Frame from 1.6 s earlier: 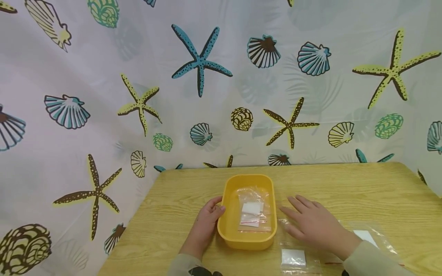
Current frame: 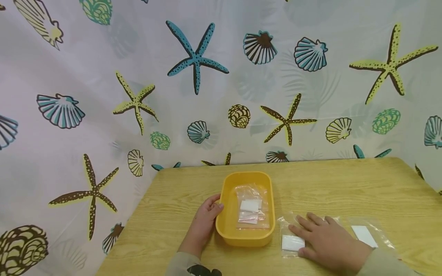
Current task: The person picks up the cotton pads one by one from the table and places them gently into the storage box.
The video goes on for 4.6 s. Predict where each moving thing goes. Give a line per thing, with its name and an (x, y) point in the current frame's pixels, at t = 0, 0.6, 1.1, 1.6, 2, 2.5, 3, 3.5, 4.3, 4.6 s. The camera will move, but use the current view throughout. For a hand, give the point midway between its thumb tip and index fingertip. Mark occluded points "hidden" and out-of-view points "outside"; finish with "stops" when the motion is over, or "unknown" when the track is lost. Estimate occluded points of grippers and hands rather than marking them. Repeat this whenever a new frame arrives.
cotton pad in clear zip bag: (294, 242) (294, 233) (294, 221) (287, 207) (271, 202) (253, 198) (247, 204) (247, 213) stops
right hand: (273, 229) (277, 221) (278, 211) (272, 199) (259, 194) (244, 190) (237, 189) (240, 189) (261, 190) (269, 192)

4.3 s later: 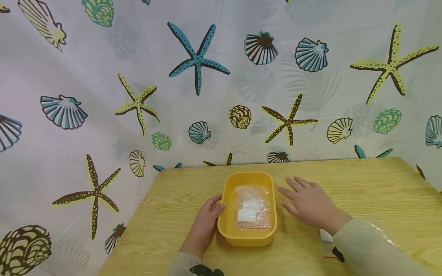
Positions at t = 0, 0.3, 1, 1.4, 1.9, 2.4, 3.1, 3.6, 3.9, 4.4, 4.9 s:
cotton pad in clear zip bag: (327, 238) (327, 238) (327, 238) (327, 238) (329, 235) (328, 232) (327, 226) (314, 216) (304, 211) (288, 204) (274, 199)
right hand: (262, 190) (271, 192) (298, 208) (306, 223) (308, 229) (307, 223) (306, 219) (296, 209) (288, 205) (272, 199) (261, 194)

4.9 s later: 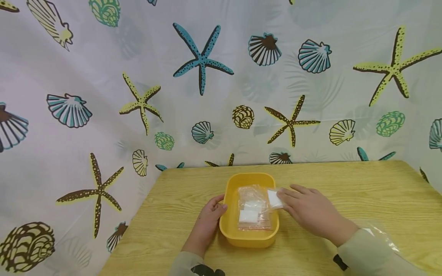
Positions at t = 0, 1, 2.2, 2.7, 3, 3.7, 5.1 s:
cotton pad in clear zip bag: (276, 199) (252, 200) stops
right hand: (263, 195) (243, 190) (262, 194) (282, 197) (295, 199) (327, 211) (340, 227)

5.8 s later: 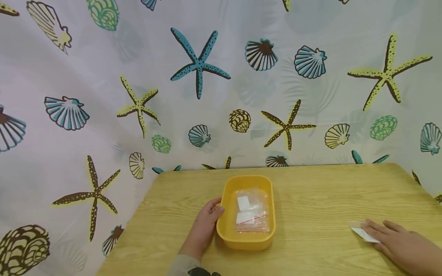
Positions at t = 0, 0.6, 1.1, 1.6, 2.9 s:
cotton pad in clear zip bag: (367, 235) (345, 211) (305, 198) (276, 196) (249, 206)
right hand: (340, 228) (322, 208) (285, 195) (261, 191) (240, 193)

